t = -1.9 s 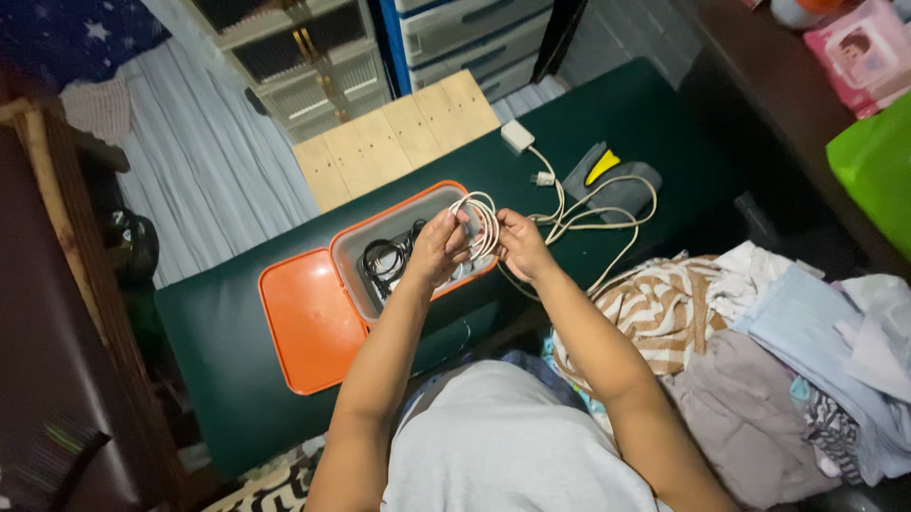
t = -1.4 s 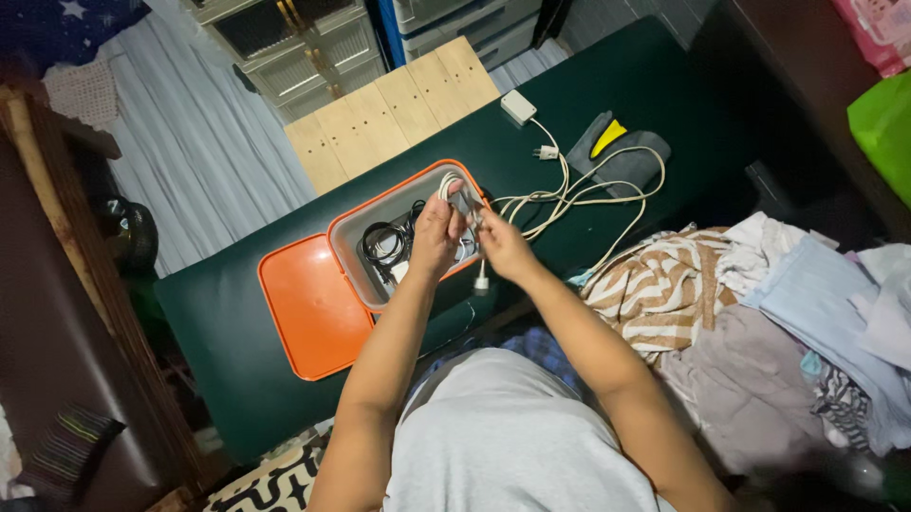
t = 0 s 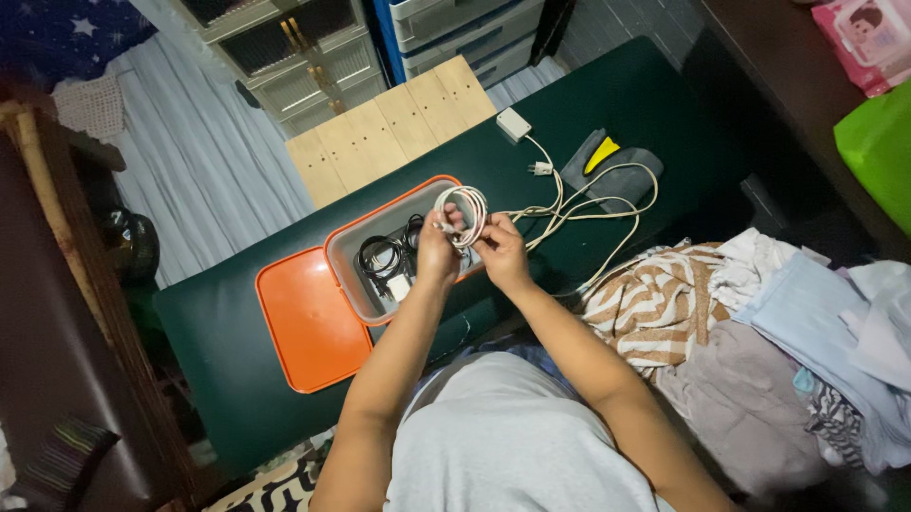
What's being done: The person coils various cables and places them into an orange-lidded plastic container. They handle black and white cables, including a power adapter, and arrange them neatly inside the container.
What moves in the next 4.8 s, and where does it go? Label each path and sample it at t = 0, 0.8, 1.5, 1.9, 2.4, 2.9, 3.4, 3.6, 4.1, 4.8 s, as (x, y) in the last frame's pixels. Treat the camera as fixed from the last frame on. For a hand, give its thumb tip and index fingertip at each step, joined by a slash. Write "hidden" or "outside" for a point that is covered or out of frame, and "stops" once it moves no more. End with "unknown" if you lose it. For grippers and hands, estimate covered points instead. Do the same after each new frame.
coiled white cable: (461, 216) (473, 233) (472, 236) (425, 240) (405, 246) (450, 228) (439, 263) (427, 273) (402, 291) (400, 289)
left hand: (439, 210)/(453, 206) (459, 207)/(472, 213) (466, 231)/(464, 217) (406, 224)/(408, 215) (387, 222)/(394, 221) (435, 230)/(437, 204) (423, 261)/(428, 242) (408, 271)/(414, 251) (384, 277)/(387, 276) (385, 278)/(385, 277)
right hand: (470, 240)/(471, 235) (474, 235)/(467, 211) (478, 202)/(483, 203) (440, 218)/(435, 219) (421, 230)/(411, 228) (465, 201)/(460, 199) (451, 240)/(449, 244) (437, 249)/(437, 252) (411, 273)/(416, 273) (404, 273)/(404, 267)

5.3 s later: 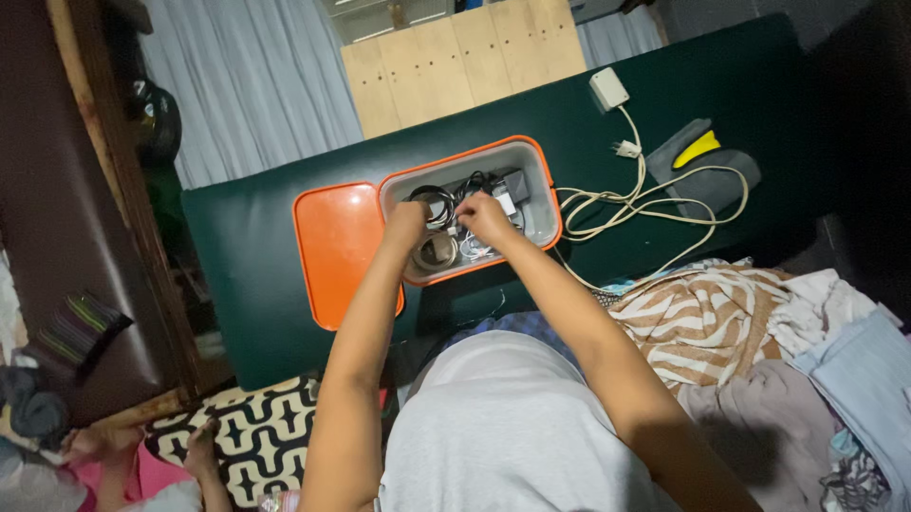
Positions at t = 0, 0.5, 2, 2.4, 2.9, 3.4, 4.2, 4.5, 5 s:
cream extension cord with socket block: (641, 201) (641, 201) (641, 201) (641, 201) (635, 195) (629, 204) (627, 212) (652, 220) (648, 211)
left hand: (425, 217)/(428, 215) (449, 200)/(456, 195) (422, 205)/(424, 205) (438, 188)/(441, 187) (580, 191)/(580, 185) (593, 163)/(594, 151) (586, 188)/(589, 133) (639, 206)/(647, 164) (681, 171)/(693, 161)
right hand: (459, 220)/(459, 213) (586, 204)/(587, 200) (449, 195)/(446, 182) (514, 166)/(513, 157) (633, 165)/(648, 146) (654, 181)/(657, 171) (663, 165)/(657, 161) (728, 171)/(720, 160) (747, 158)/(770, 140)

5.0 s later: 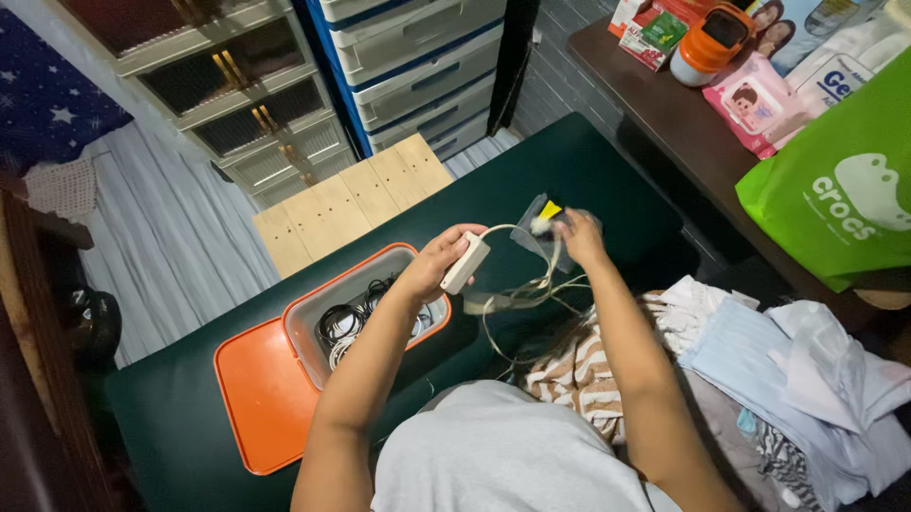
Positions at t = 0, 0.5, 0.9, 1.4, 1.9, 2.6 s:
cream extension cord with socket block: (515, 277) (504, 278) (500, 283) (484, 297) (493, 290) (484, 299)
left hand: (466, 243)/(482, 232) (476, 260)/(463, 217) (452, 235)/(441, 219) (446, 233)/(453, 236) (443, 252)/(442, 219) (447, 235)/(471, 242)
right hand: (554, 218)/(564, 201) (505, 217)/(504, 215) (502, 220)/(487, 227) (471, 277)/(465, 279) (514, 229)/(511, 215) (484, 224)/(478, 217)

